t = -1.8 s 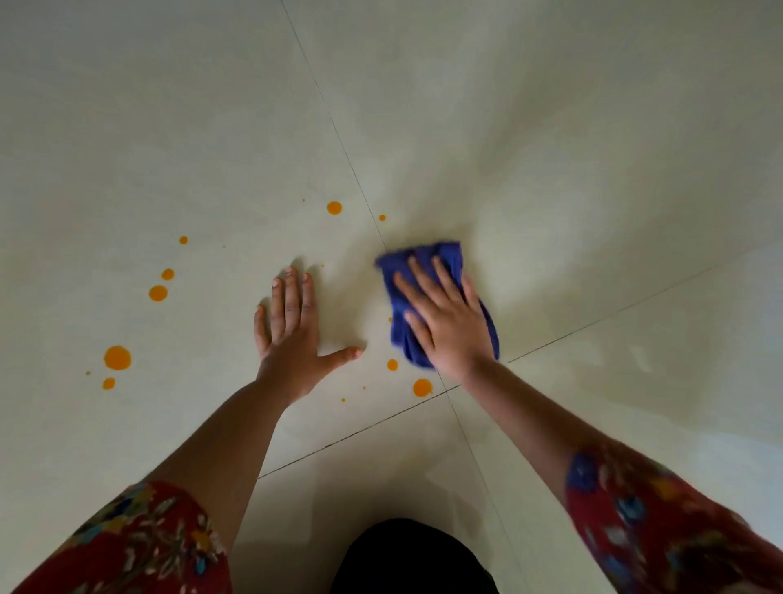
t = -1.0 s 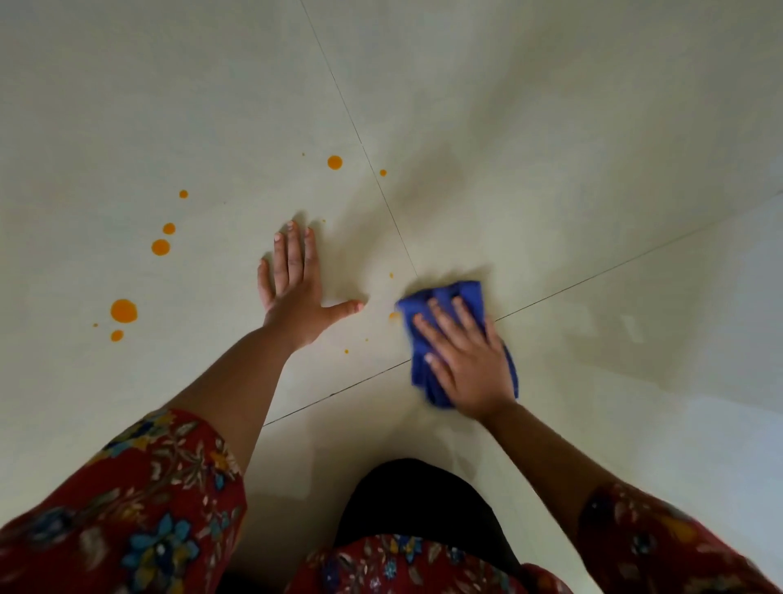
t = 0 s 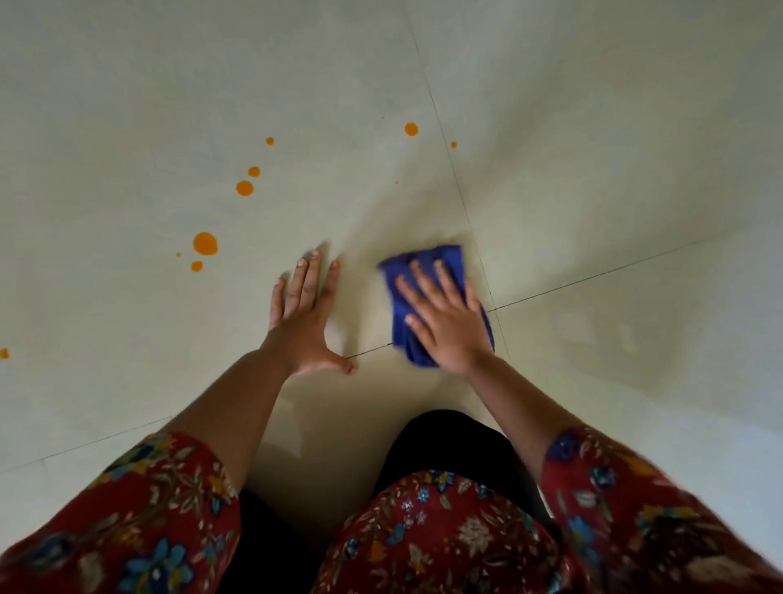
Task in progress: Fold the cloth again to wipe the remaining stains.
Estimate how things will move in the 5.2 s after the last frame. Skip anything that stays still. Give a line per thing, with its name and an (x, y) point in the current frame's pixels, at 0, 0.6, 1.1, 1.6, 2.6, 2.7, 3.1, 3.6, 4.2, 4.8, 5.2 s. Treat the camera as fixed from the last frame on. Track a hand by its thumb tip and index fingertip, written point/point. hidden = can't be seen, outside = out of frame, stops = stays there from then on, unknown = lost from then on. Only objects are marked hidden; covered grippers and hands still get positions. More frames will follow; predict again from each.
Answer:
blue cloth: (434, 305) (467, 295) (473, 192) (446, 133) (407, 271) (446, 280) (400, 299) (370, 257) (321, 184) (311, 239) (227, 277)
left hand: (358, 375)/(332, 261) (351, 307)/(326, 251) (334, 264)/(313, 222) (335, 264)/(315, 222) (335, 264)/(315, 224) (334, 266)/(315, 224) (242, 292)/(227, 256) (184, 333)/(152, 299) (182, 332)/(150, 298) (182, 333)/(151, 297) (179, 332)/(141, 299)
right hand: (411, 310)/(408, 273) (441, 300)/(443, 262) (452, 187)/(469, 156) (422, 130)/(436, 97) (387, 278)/(379, 243) (421, 286)/(419, 251) (377, 305)/(375, 269) (342, 265)/(339, 231) (292, 189)/(292, 152) (289, 254)/(268, 227) (206, 300)/(178, 275)

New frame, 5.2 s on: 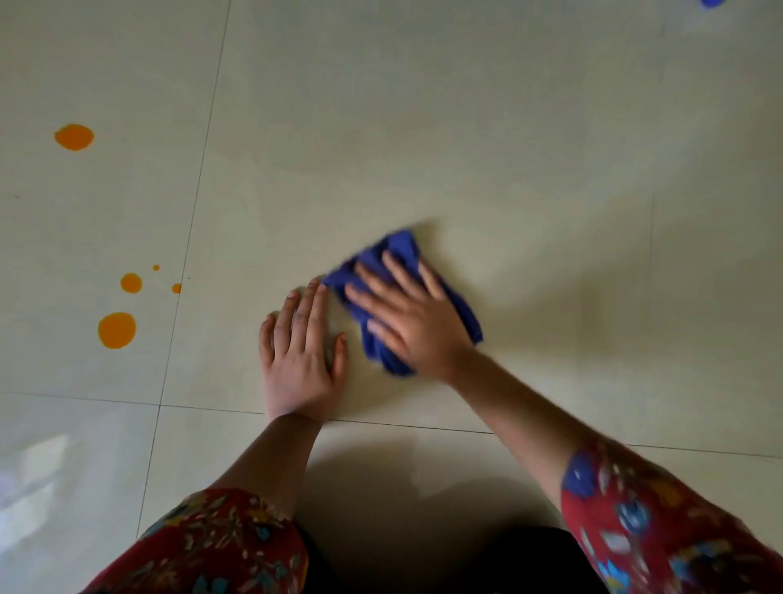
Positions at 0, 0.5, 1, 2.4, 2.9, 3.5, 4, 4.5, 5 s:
blue cloth: (401, 301) (398, 343) (372, 282) (442, 288) (408, 343) (319, 342) (263, 296) (202, 249) (191, 191)
left hand: (336, 335)/(315, 288) (328, 333)/(318, 290) (326, 334)/(317, 290) (328, 335)/(318, 290) (330, 336)/(322, 295) (209, 369)/(178, 290) (106, 343)/(33, 264) (70, 307)/(42, 264) (36, 246)/(10, 202)
right hand: (373, 315)/(357, 279) (369, 352)/(358, 312) (338, 292)/(332, 251) (408, 282)/(424, 245) (375, 342)/(383, 299) (289, 335)/(302, 292) (234, 293)/(243, 248) (217, 223)/(189, 208) (166, 147)/(166, 135)

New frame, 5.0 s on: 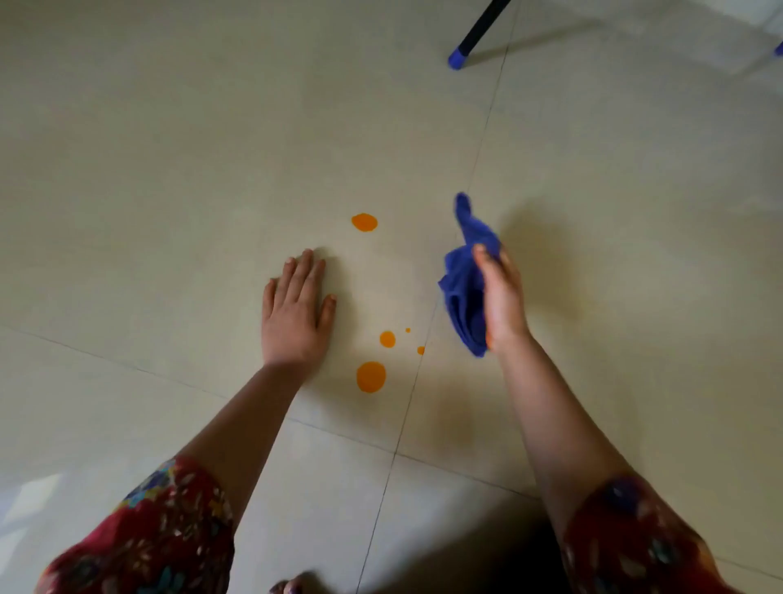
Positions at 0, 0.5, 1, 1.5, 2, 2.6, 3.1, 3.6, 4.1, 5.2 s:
blue cloth: (471, 279) (391, 264) (393, 328) (478, 342) (378, 367) (445, 335) (331, 430) (271, 461) (319, 229) (390, 239)
left hand: (328, 297)/(318, 261) (311, 294)/(292, 256) (290, 301)/(288, 264) (297, 336)/(303, 296) (284, 368)/(285, 334) (279, 365)/(280, 327) (206, 414)/(208, 373) (135, 434)/(124, 394) (222, 312)/(217, 275) (325, 276)/(331, 251)
right hand: (472, 248)/(462, 238) (372, 288)/(361, 259) (394, 336)/(377, 315) (481, 350)/(469, 323) (364, 371)/(361, 339) (429, 328)/(447, 293) (309, 438)/(286, 394) (254, 485)/(214, 466) (297, 233)/(289, 207) (369, 243)/(363, 214)

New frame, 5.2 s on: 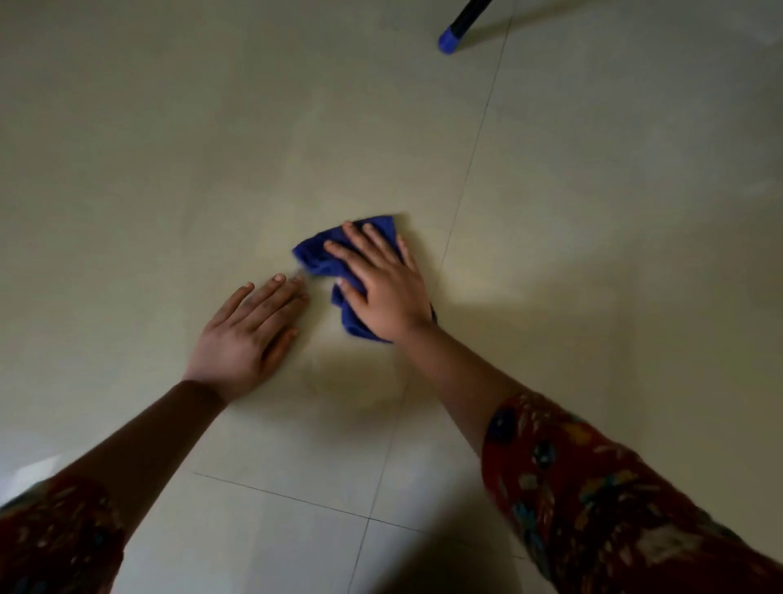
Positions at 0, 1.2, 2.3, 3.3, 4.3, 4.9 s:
blue cloth: (367, 273) (443, 479) (456, 442) (721, 333) (727, 489) (574, 507)
left hand: (292, 324)/(299, 292) (318, 459)/(298, 397) (367, 428)/(357, 371) (635, 437)/(649, 365) (632, 465)/(648, 392) (517, 430)/(499, 376)
right hand: (342, 279)/(336, 243) (428, 508)/(393, 481) (435, 462)/(408, 431) (706, 324)/(723, 301) (694, 480)/(708, 443) (539, 515)/(552, 465)

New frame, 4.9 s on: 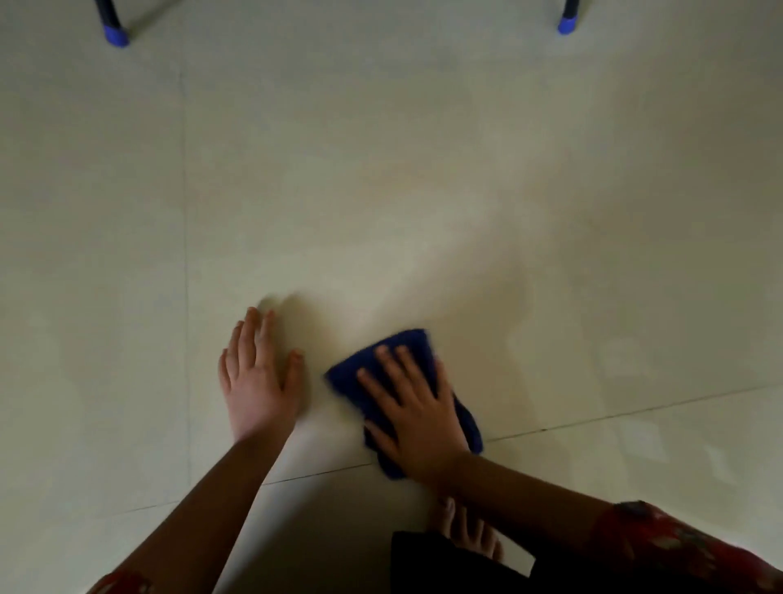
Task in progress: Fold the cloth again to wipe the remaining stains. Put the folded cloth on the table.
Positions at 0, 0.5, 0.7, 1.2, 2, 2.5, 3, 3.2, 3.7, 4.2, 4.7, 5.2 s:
blue cloth: (401, 397) (340, 271) (317, 431) (419, 266) (217, 84) (198, 205) (102, 154) (32, 97) hidden hidden hidden hidden
left hand: (296, 352)/(267, 313) (222, 352)/(203, 322) (180, 377)/(170, 351) (301, 298)/(313, 283) outside outside outside outside unknown
right hand: (371, 420)/(367, 369) (316, 291)/(306, 254) (303, 461)/(269, 447) (447, 225)/(403, 221) outside/(188, 10) (154, 6)/(248, 86) (418, 169)/(407, 168) (383, 2)/(380, 8) unknown

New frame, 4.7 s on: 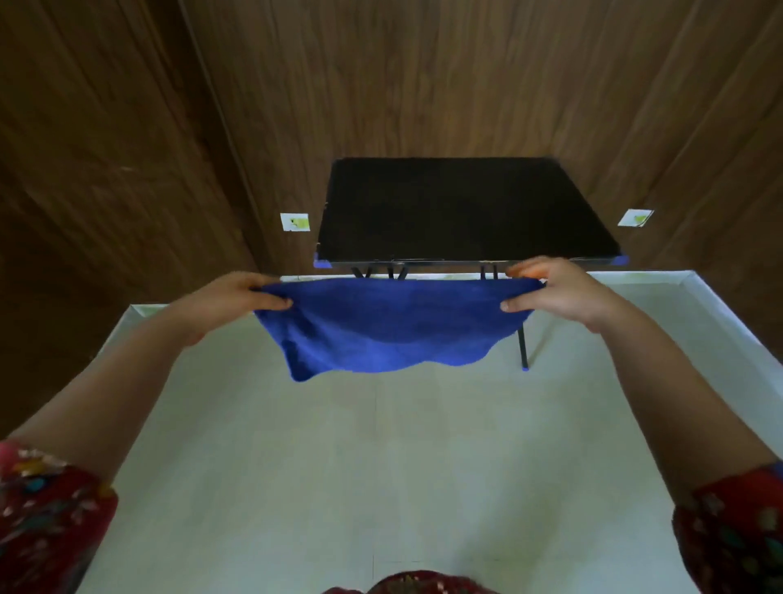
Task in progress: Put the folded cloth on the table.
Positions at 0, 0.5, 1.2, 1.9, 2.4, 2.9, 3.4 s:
blue cloth: (394, 323) (386, 395) (452, 301) (475, 261) (466, 249) (453, 219) (451, 225)
left hand: (292, 304)/(290, 304) (303, 333)/(304, 317) (369, 256)/(376, 262) (465, 236)/(465, 234) (441, 228)/(444, 233) (426, 218)/(435, 199) (434, 238)/(426, 214)
right hand: (499, 308)/(506, 300) (491, 353)/(478, 347) (549, 287)/(540, 288) (522, 223)/(506, 228) (489, 229)/(480, 235) (474, 222)/(472, 204) (473, 232)/(470, 218)

